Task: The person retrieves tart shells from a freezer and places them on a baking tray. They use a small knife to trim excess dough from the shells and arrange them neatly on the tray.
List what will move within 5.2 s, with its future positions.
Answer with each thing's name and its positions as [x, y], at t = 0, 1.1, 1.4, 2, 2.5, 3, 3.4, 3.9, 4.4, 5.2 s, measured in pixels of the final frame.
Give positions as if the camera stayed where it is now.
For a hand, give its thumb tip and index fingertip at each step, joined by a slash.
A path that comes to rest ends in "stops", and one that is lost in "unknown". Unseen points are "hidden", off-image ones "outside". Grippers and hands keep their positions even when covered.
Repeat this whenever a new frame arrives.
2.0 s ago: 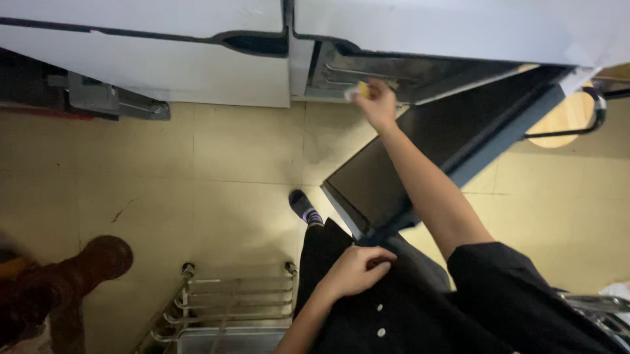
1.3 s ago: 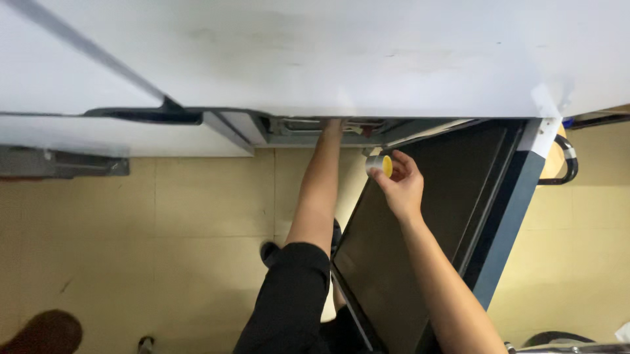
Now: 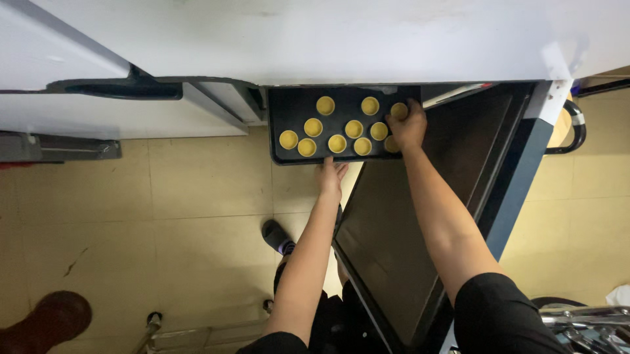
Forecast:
freezer door: [443, 211] [409, 177] [376, 150] [372, 163] [429, 212] [473, 205] [477, 207] stops
black baking tray: [345, 108] [349, 83] [349, 83] [349, 83] [347, 94] [346, 104] [349, 116] [341, 160] [325, 213] [429, 266]
tart shell in metal ring: [399, 111] hidden hidden hidden hidden [464, 316] stops
left hand: [328, 141]/[327, 142] [288, 202]/[289, 203] [243, 220]/[246, 224] [307, 205]/[286, 204] [334, 71]/[340, 75] [331, 153]/[332, 150] [332, 180]/[335, 176] [324, 249]/[327, 246] [263, 321]/[268, 320] [272, 315]/[278, 309]
right hand: [381, 102]/[407, 83] [345, 234]/[345, 223] [336, 251]/[339, 240] [413, 246]/[430, 225] [453, 276]/[492, 263] [522, 276]/[562, 258] [415, 137]/[432, 131] [410, 161]/[411, 170] [390, 265]/[385, 272] outside

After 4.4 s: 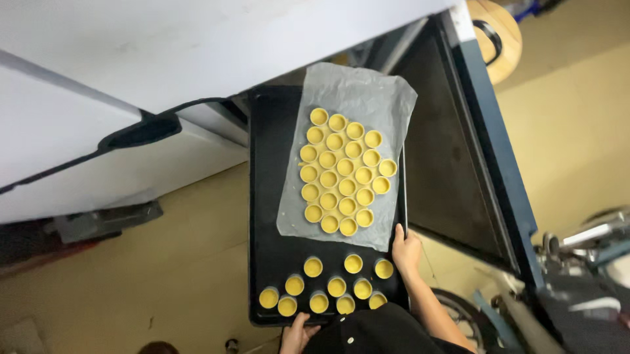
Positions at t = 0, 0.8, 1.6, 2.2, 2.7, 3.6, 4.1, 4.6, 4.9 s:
black baking tray: [328, 197] [420, 205] [588, 200] [628, 198] [617, 167] outside outside outside outside
left hand: [306, 306]/[310, 304] [305, 290]/[311, 287] [438, 234]/[443, 224] [481, 243]/[488, 230] [475, 254]/[478, 236] [551, 101]/[553, 94] outside outside outside
right hand: [398, 222]/[398, 231] [472, 298]/[462, 301] [608, 289]/[599, 282] outside outside outside outside outside outside

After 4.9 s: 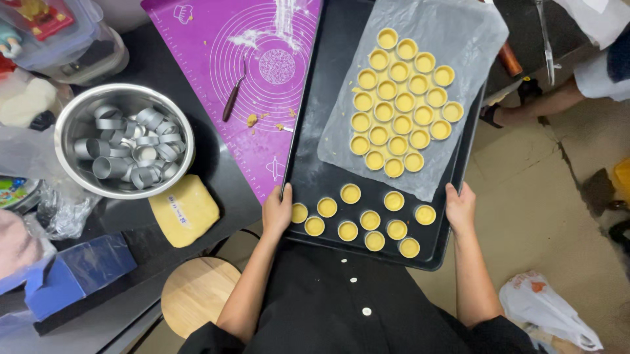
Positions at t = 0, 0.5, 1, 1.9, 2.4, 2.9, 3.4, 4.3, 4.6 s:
black baking tray: [386, 128] [445, 144] [433, 180] stops
small lump of dough scraps: [252, 120] [252, 120] [252, 120] hidden hidden hidden hidden [222, 79] [230, 96]
left hand: [288, 186]/[286, 194] [345, 176]/[338, 181] [341, 190]/[330, 201] [255, 153]/[258, 140] [292, 164]/[272, 142] [279, 160]/[278, 154] [305, 135]/[302, 126] [235, 95]/[222, 75] [236, 107]/[229, 91]
right hand: [449, 184]/[447, 182] [495, 218]/[489, 221] [471, 253]/[471, 256] [465, 247]/[466, 251] [465, 246]/[464, 253] [464, 244]/[465, 246] [461, 243]/[460, 248] [462, 245]/[462, 247] [462, 248]/[462, 255]

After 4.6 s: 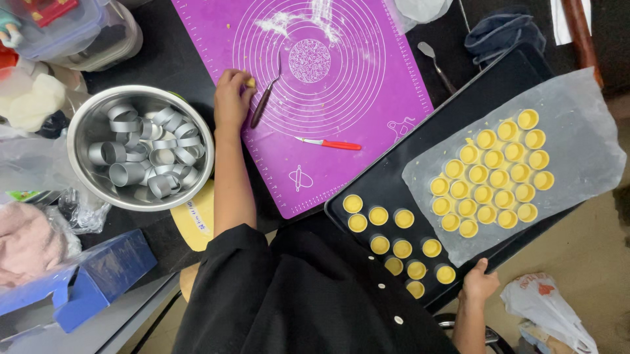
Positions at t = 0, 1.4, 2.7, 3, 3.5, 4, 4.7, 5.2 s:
black baking tray: [461, 177] [457, 183] [450, 182] [447, 181] [433, 147] [403, 120] [397, 118] [397, 118]
tart shell in metal ring: [440, 186] [440, 186] [440, 186] [440, 186] [440, 186] [440, 186] [440, 186] [377, 121]
small red-handled knife: [332, 144] [332, 144] [426, 87] [305, 30] [250, 26] [253, 50] stops
round-tipped dark-handled spatula: [438, 69] [438, 69] [434, 93] [318, 11] outside [232, 30] [232, 30] hidden
small lump of dough scraps: [250, 84] [220, 9] [220, 9] [220, 9] [220, 9] [220, 9] [220, 9] hidden
left hand: [256, 92]/[248, 72] [304, 101]/[300, 95] [407, 82]/[409, 78] [286, 40]/[280, 42] [232, 19]/outside [275, 159]/[273, 153] [357, 86]/[340, 83] [347, 98]/[346, 102]
right hand: [484, 257]/[482, 262] [480, 258]/[478, 259] [479, 254]/[479, 257] [478, 255]/[475, 256] [445, 235]/[439, 239] [389, 195]/[384, 193] [406, 118]/[409, 106] [378, 134]/[370, 109]

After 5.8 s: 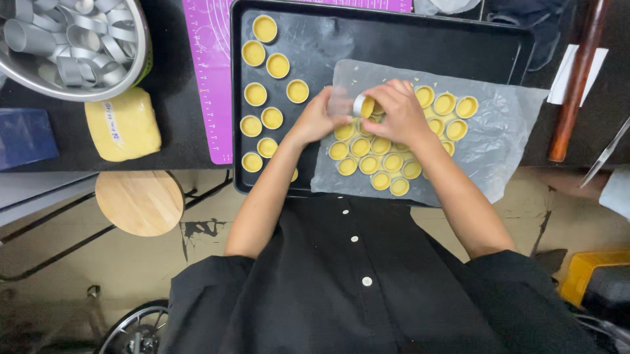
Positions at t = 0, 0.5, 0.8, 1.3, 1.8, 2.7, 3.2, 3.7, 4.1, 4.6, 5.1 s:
tart shell in metal ring: [364, 106] [367, 117] [370, 133] [422, 98] [394, 103] [325, 126] [246, 125] [179, 46] outside outside outside
left hand: [354, 118]/[348, 93] [372, 130]/[368, 108] [366, 125]/[366, 117] [368, 128]/[365, 124] [363, 121]/[376, 105] [355, 146]/[349, 123] [306, 162]/[300, 137] [276, 111]/[263, 88] [287, 54]/[275, 31] outside outside
right hand: [365, 121]/[368, 96] [372, 140]/[372, 110] [370, 152]/[371, 123] [387, 125]/[395, 95] [375, 134]/[381, 106] [372, 47]/[371, 49] unknown

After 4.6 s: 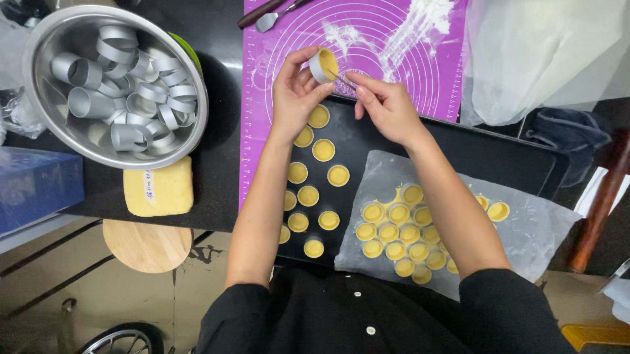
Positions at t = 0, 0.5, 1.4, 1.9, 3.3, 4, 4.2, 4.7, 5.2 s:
tart shell in metal ring: [324, 66] [329, 59] [338, 53] [341, 55] [343, 63] [332, 58] [351, 109] [352, 122] [352, 122]
small red-handled knife: [354, 88] [361, 78] [369, 76] [372, 76] [373, 80] [389, 62] [388, 64] [422, 87] [454, 121]
left hand: [331, 89]/[315, 51] [331, 77]/[322, 41] [321, 48]/[339, 36] [328, 54]/[343, 38] [326, 43]/[353, 56] [329, 62]/[336, 44] [353, 125]/[352, 93] [371, 164]/[378, 138] [403, 199]/[408, 176]
right hand: [358, 89]/[348, 74] [367, 81]/[358, 62] [375, 81]/[368, 58] [376, 81]/[371, 58] [380, 84]/[373, 58] [396, 70]/[391, 42] [395, 70]/[392, 54] [404, 83]/[409, 78] [437, 113]/[438, 104]

